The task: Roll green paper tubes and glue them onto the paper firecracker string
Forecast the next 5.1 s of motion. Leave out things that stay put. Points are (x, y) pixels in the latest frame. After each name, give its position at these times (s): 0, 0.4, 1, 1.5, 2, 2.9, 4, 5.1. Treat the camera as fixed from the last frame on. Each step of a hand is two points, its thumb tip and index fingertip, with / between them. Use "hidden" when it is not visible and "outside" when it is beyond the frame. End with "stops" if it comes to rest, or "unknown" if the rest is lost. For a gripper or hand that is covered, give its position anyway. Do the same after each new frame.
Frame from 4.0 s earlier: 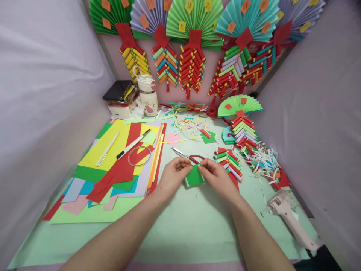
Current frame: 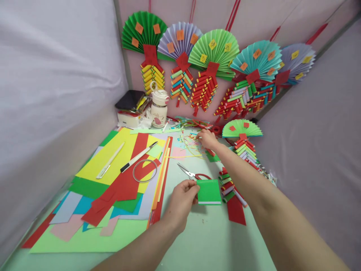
green paper piece: (209, 192) (209, 191) (208, 189) (203, 185) (209, 193) (212, 200) (211, 191) (211, 195)
thin pale green paper strip: hidden hidden (215, 138) (224, 183) (221, 193) (217, 190) (210, 190) (210, 191)
left hand: (200, 186)/(199, 188) (200, 186)/(200, 189) (200, 183)/(199, 184) (198, 183)/(200, 176) (205, 188)/(208, 183) (210, 194)/(210, 187) (212, 194)/(211, 191) (209, 196)/(212, 193)
right hand: (199, 139)/(197, 139) (198, 140)/(197, 140) (221, 142)/(218, 143) (233, 192)/(232, 194) (229, 197)/(228, 201) (219, 196)/(217, 196) (213, 195)/(211, 196) (214, 193)/(213, 197)

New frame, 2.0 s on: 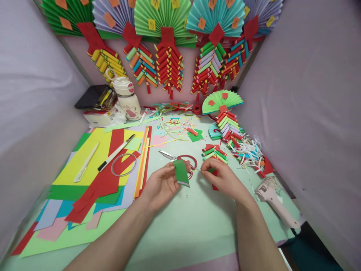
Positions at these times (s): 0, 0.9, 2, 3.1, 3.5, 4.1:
thin pale green paper strip: (197, 169) (191, 168) (185, 168) (186, 170) (187, 168) (187, 165)
left hand: (177, 168)/(180, 162) (182, 173)/(183, 167) (186, 172)/(187, 170) (185, 175)/(189, 171) (183, 171)/(183, 168) (182, 168)/(180, 168)
right hand: (205, 172)/(204, 175) (193, 173)/(192, 173) (186, 173)/(186, 174) (189, 171)/(190, 175) (189, 170)/(194, 173) (196, 166)/(197, 170)

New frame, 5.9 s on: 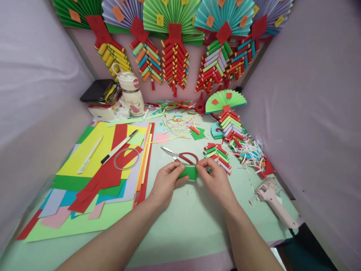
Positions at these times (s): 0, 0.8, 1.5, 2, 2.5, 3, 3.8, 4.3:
green paper piece: (189, 173) (189, 173) (191, 176) (189, 178) (180, 169) (173, 165) (175, 170) (175, 171)
red-handled scissors: (179, 156) (179, 156) (179, 156) (179, 156) (174, 154) (187, 162) stops
thin pale green paper strip: (191, 166) (193, 165) (192, 168) (189, 168) (173, 158) (168, 152) hidden hidden
left hand: (186, 165)/(185, 168) (183, 164)/(182, 166) (188, 168)/(186, 165) (188, 172)/(188, 174) (175, 160)/(174, 162) (171, 154)/(170, 156) (173, 157)/(173, 158) (173, 156)/(174, 159)
right hand: (199, 165)/(198, 169) (203, 161)/(207, 161) (198, 169)/(199, 160) (199, 167)/(196, 162) (189, 167)/(188, 164) (191, 174)/(192, 161) (189, 174)/(193, 163) (191, 171)/(193, 164)

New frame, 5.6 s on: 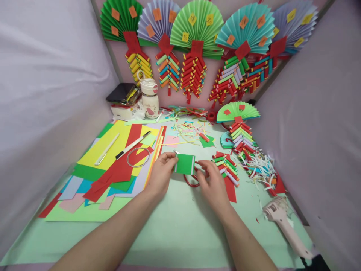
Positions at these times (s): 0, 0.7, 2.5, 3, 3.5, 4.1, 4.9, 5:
green paper piece: (185, 164) (183, 184) (188, 168) (185, 184) (183, 196) (188, 201) (188, 197) (189, 197)
small orange-red rolling tube: (204, 138) (204, 138) (202, 135) (186, 180) (185, 198) (188, 203) stops
thin pale green paper strip: (177, 163) (183, 174) hidden hidden hidden hidden hidden hidden
left hand: (179, 158)/(177, 158) (170, 195)/(174, 177) (192, 181)/(191, 162) (187, 177)/(185, 165) (182, 192)/(183, 172) (184, 210)/(189, 203) (185, 200)/(187, 201) (185, 198)/(186, 201)
right hand: (199, 171)/(197, 163) (196, 196)/(193, 194) (203, 135)/(205, 137) (194, 186)/(188, 181) (192, 203)/(187, 196) (194, 212)/(191, 199) (195, 205)/(192, 203) (196, 205)/(193, 202)

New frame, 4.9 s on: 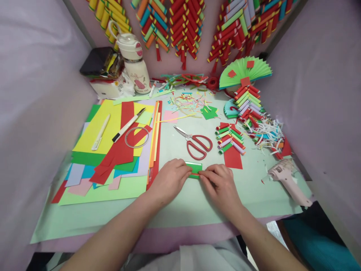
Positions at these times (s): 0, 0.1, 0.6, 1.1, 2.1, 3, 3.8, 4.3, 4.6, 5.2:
green paper piece: (194, 169) (194, 170) (194, 169) (195, 170) (194, 169) (193, 164) (192, 138) (172, 128) (170, 126) (183, 133)
small orange-red rolling tube: (195, 174) (194, 174) hidden hidden hidden hidden (215, 158) (194, 149) (202, 128) (203, 123)
left hand: (191, 173)/(193, 173) (190, 171)/(192, 173) (190, 169)/(192, 167) (191, 174)/(191, 173) (191, 171)/(191, 167) (189, 165)/(190, 152) (193, 134)/(196, 131) (172, 124)/(172, 122) (167, 122)/(169, 120) (191, 136)/(190, 131)
right hand: (202, 176)/(199, 174) (202, 175)/(199, 173) (199, 175)/(197, 172) (198, 175)/(197, 172) (200, 171)/(197, 167) (198, 166)/(197, 162) (197, 140)/(192, 147) (190, 149)/(193, 159) (197, 135)/(200, 139) (191, 141)/(186, 135)

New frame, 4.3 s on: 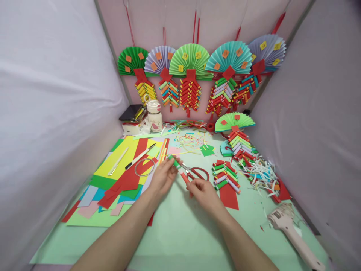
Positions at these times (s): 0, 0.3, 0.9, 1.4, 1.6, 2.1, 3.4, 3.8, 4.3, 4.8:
green paper piece: (174, 162) (173, 160) (183, 167) (180, 170) (181, 171) (185, 178) stops
small orange-red rolling tube: (186, 180) (194, 165) (190, 162) (190, 162) (190, 162) hidden hidden hidden hidden hidden
left hand: (175, 159)/(175, 158) (171, 158)/(173, 156) (188, 170)/(189, 166) (185, 168)/(185, 166) (184, 168)/(185, 166) (188, 176)/(193, 171) (186, 177)/(192, 173) stops
right hand: (187, 182)/(190, 192) (195, 169)/(197, 173) (189, 175)/(185, 168) (187, 177)/(185, 169) (185, 183)/(186, 163) (186, 190)/(188, 160) (182, 192)/(189, 161) stops

